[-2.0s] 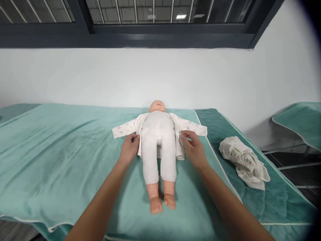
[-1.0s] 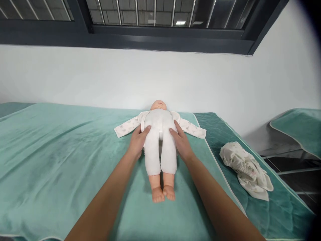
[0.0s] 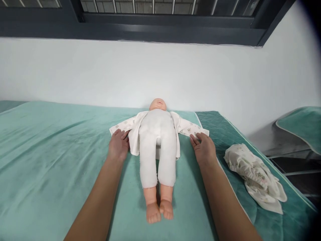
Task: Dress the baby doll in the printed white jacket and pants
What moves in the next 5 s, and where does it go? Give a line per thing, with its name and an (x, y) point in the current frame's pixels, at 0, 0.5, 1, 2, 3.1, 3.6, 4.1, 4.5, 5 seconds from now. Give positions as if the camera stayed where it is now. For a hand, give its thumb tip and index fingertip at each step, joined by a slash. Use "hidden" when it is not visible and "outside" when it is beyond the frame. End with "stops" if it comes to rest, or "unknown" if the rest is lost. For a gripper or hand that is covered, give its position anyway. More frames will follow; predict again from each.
left hand: (125, 132)/(121, 129) (114, 132)/(111, 132) (116, 134)/(105, 129) (138, 131)/(137, 132) (137, 131)/(135, 136) (137, 133)/(136, 133) (130, 139)/(129, 140) (159, 205)/(161, 195) unknown
right hand: (198, 133)/(200, 132) (201, 135)/(209, 130) (208, 131)/(208, 126) (185, 135)/(185, 135) (190, 135)/(189, 132) (183, 138)/(182, 133) (193, 160)/(190, 155) (263, 183)/(261, 179) unknown

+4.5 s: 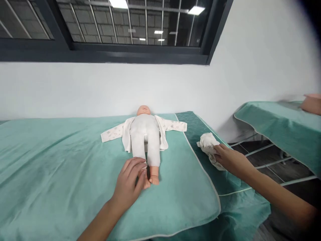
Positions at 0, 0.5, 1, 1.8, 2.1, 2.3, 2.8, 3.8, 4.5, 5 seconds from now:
printed white baby pants: (210, 148) (213, 234) hidden hidden (170, 197) (181, 213) (130, 207) (143, 180) (145, 197) (146, 199)
left hand: (148, 173)/(148, 167) (188, 153)/(186, 148) unknown
right hand: (215, 154)/(215, 152) (209, 127)/(188, 121) unknown

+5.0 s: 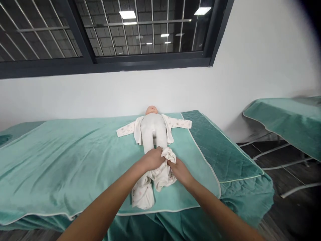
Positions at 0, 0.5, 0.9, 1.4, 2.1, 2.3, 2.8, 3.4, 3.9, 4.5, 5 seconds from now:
baby doll with white cloth body: (153, 131) (155, 130) (158, 123) stops
printed white baby pants: (155, 177) (159, 162) (157, 149) (154, 148) (156, 147) (155, 148) (158, 148) stops
left hand: (167, 156)/(164, 155) (161, 155)/(165, 142) (157, 134)/(160, 130) (155, 134)/(153, 131) (156, 132)/(157, 134) (154, 130)/(153, 133) (161, 137)/(160, 137) (155, 133)/(156, 133) (155, 136)/(155, 133) (155, 134)/(156, 133) (154, 137)/(155, 134)
right hand: (167, 158)/(163, 155) (173, 148)/(172, 147) (171, 136)/(170, 136) (156, 139)/(157, 137) (159, 133)/(155, 131) (157, 134)/(154, 136) (161, 133)/(160, 131) (158, 139)/(152, 136) (156, 133)/(155, 133) (160, 136)/(155, 133) (156, 140)/(151, 137)

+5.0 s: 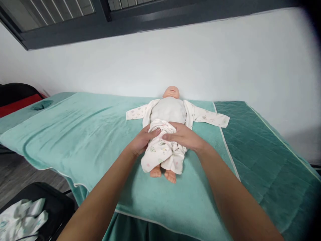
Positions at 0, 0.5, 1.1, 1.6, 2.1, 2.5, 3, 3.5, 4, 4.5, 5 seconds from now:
printed white baby pants: (164, 147) (165, 146) (166, 148) (166, 162) (166, 172) (158, 168) (161, 163) (159, 154) (162, 154) stops
left hand: (162, 131)/(165, 126) (163, 129)/(167, 128) (165, 130)/(169, 130) (160, 159)/(162, 151) (154, 181)/(158, 173) (143, 163)/(142, 167) (146, 155)/(147, 160) (148, 130)/(149, 128) (147, 152)/(146, 163) (146, 144)/(146, 148) (147, 112)/(145, 116)
right hand: (162, 137)/(157, 130) (168, 135)/(162, 125) (165, 132)/(163, 129) (163, 143)/(160, 140) (163, 153)/(162, 150) (159, 152)/(164, 153) (158, 146)/(158, 146) (161, 148)/(159, 144) (164, 137)/(163, 138) (164, 133)/(166, 135) (192, 112)/(194, 114)

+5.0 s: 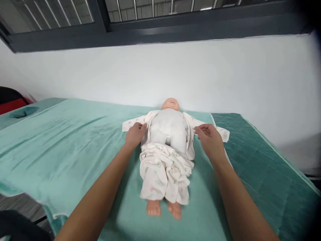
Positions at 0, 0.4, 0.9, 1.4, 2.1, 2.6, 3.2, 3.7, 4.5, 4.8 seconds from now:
printed white baby pants: (166, 172) (166, 172) (166, 172) (166, 172) (164, 174) (165, 164) (163, 164) (163, 164) (166, 166) (166, 165)
left hand: (146, 124)/(144, 128) (140, 120)/(139, 125) (130, 129)/(128, 128) (155, 137)/(154, 139) (154, 146)/(150, 146) (151, 129)/(148, 133) (151, 132)/(149, 136) stops
right hand: (195, 127)/(197, 129) (190, 131)/(193, 136) (210, 134)/(214, 137) (183, 134)/(184, 138) (169, 160)/(178, 158) (181, 133)/(186, 139) (184, 140)/(188, 148) (183, 146)/(183, 145) (183, 141)/(186, 144) (182, 147)/(181, 147)

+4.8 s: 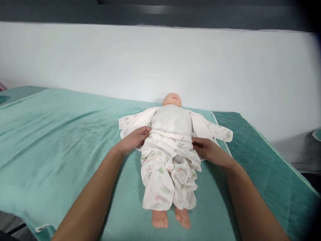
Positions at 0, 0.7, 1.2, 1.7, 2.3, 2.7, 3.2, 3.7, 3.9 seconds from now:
baby doll with white cloth body: (171, 128) (172, 125) (172, 121) (171, 126) stops
printed white baby pants: (170, 168) (170, 166) (171, 163) (170, 164) (172, 164) (170, 167) (170, 164) (172, 162) (170, 165)
left hand: (154, 133)/(151, 137) (154, 144)/(159, 140) (158, 140)/(162, 132) (161, 142)/(163, 134) (155, 134)/(155, 128) (158, 130)/(160, 127) (161, 122)/(157, 125) (162, 116)/(158, 121) (159, 118)/(157, 122)
right hand: (189, 148)/(187, 148) (189, 142)/(191, 145) (188, 139)/(185, 136) (183, 140)/(179, 134) (189, 138)/(191, 133) (189, 139)/(190, 136) (188, 134)/(191, 135) (188, 118)/(191, 121) (187, 122)/(189, 123)

